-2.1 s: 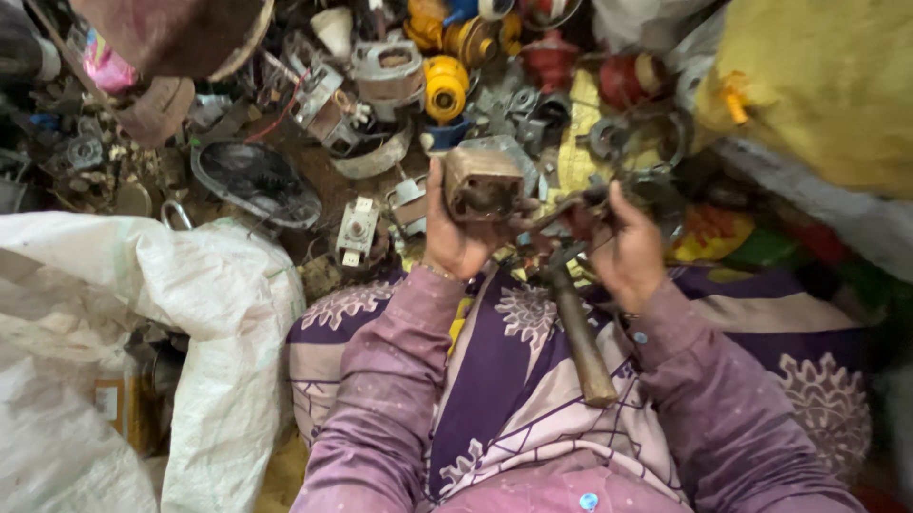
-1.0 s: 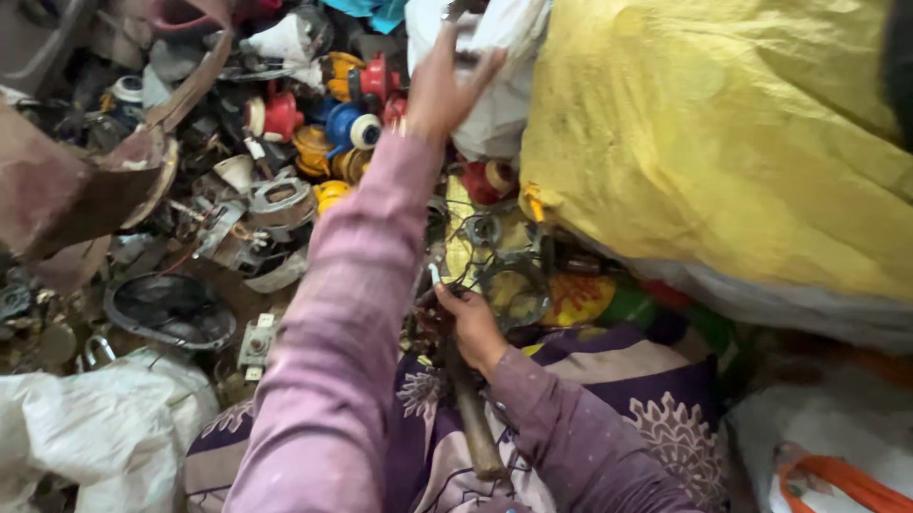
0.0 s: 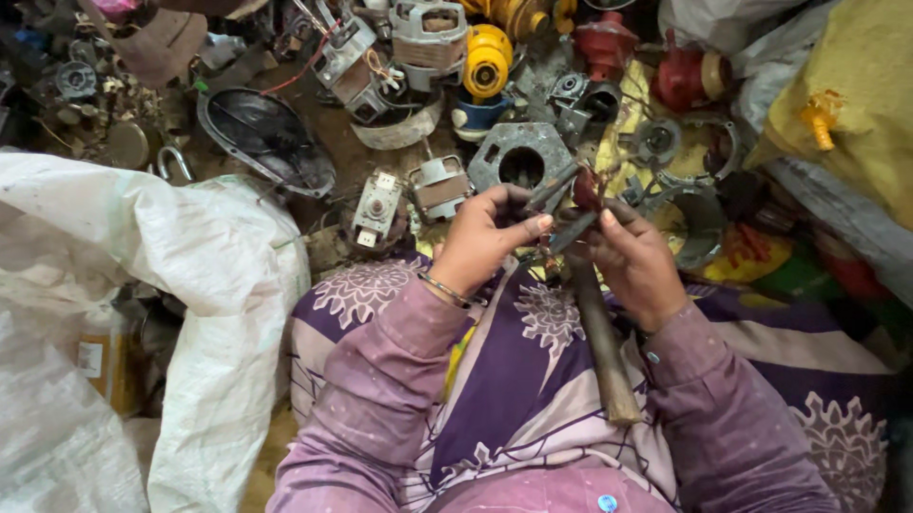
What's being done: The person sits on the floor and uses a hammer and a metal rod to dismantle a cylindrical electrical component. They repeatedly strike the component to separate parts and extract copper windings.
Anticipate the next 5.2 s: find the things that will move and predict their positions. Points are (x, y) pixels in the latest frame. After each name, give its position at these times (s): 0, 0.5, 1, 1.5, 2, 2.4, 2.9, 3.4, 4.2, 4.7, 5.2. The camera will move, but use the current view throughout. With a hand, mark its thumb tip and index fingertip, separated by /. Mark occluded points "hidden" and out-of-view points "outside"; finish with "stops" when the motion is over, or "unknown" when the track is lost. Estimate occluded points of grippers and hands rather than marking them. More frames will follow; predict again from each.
copper winding coil with loose wires: (573, 207) (577, 218) (576, 227) (584, 219) (582, 226) (575, 231) (576, 218) (580, 215) (579, 221) (571, 228) (561, 230)
dark insulating sleeve: (552, 187) (559, 200) (565, 215) (566, 207) (566, 220) (563, 234) (556, 202) (560, 197) (556, 209) (552, 221) (542, 221)
left hand: (544, 224)/(540, 205) (559, 225)/(555, 200) (546, 210)/(550, 203) (557, 226)/(557, 202) (547, 222)/(539, 220) (549, 229)/(550, 225) (553, 224)/(545, 204) (556, 219)/(550, 211) (501, 172)/(488, 145) (546, 206)/(552, 213) (544, 205)/(530, 199)
right hand: (612, 213)/(589, 199) (595, 225)/(585, 205) (596, 225)/(584, 204) (596, 224)/(587, 202) (589, 234)/(582, 208) (585, 238)/(579, 216) (583, 230)/(583, 209) (583, 228)/(583, 217) (594, 228)/(592, 207) (589, 234)/(590, 211) (581, 236)/(584, 214)

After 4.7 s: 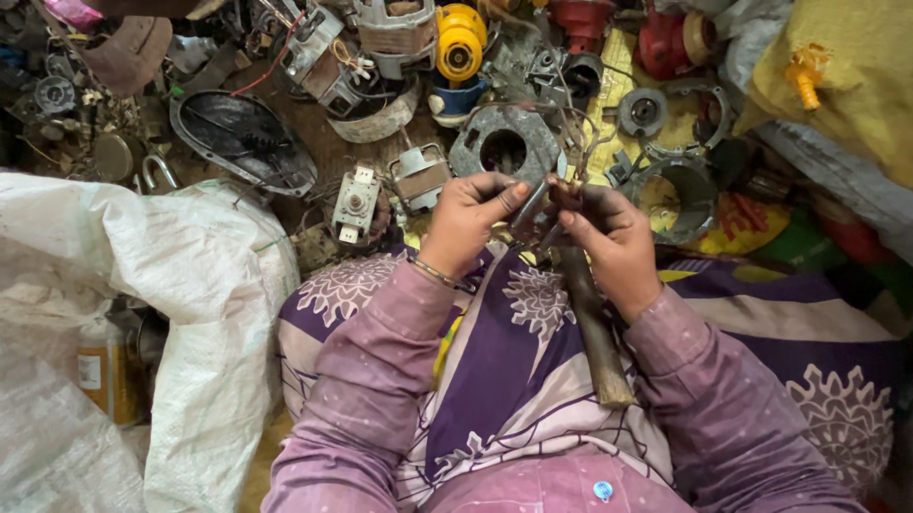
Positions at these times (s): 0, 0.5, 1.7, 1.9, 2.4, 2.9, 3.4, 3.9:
dark insulating sleeve: (529, 205) (519, 206) (510, 211) (512, 210) (517, 220) (527, 187) stops
left hand: (521, 190)/(528, 197) (518, 190)/(503, 185) (527, 228)/(517, 211) (526, 226)/(526, 219) (540, 244)/(537, 210) (518, 198)/(518, 179) stops
right hand: (568, 215)/(567, 192) (561, 218)/(562, 195) (545, 232)/(548, 207) (551, 224)/(551, 202) (548, 216)/(552, 196) (562, 207)/(564, 188) (556, 217)/(549, 203) (592, 190)/(559, 196)

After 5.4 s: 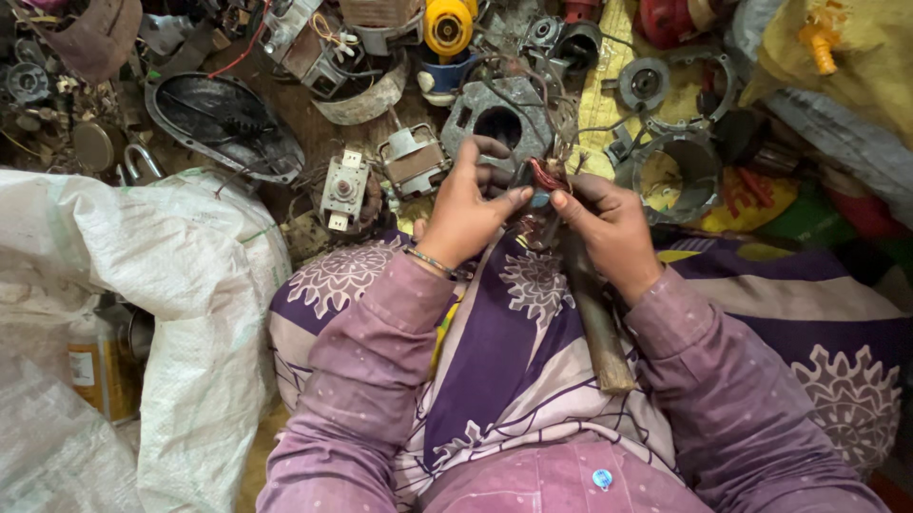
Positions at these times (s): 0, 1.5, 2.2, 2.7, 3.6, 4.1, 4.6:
copper winding coil with loose wires: (542, 192) (556, 183) (552, 162) (565, 183) (564, 184) (571, 193) (573, 195)
dark insulating sleeve: (516, 180) (497, 180) (502, 182) (480, 177) (500, 201) (490, 195) (500, 214)
left hand: (528, 192)/(506, 157) (512, 178)/(508, 164) (539, 186)/(524, 168) (513, 171)/(509, 167) (546, 224)/(539, 188) (530, 214)/(538, 191) (542, 233)/(547, 197)
right hand: (557, 199)/(550, 185) (592, 167)/(572, 157) (604, 165)/(568, 148) (622, 155)/(570, 141) (605, 168)/(587, 124) (612, 171)/(587, 171) (608, 170)/(596, 172)

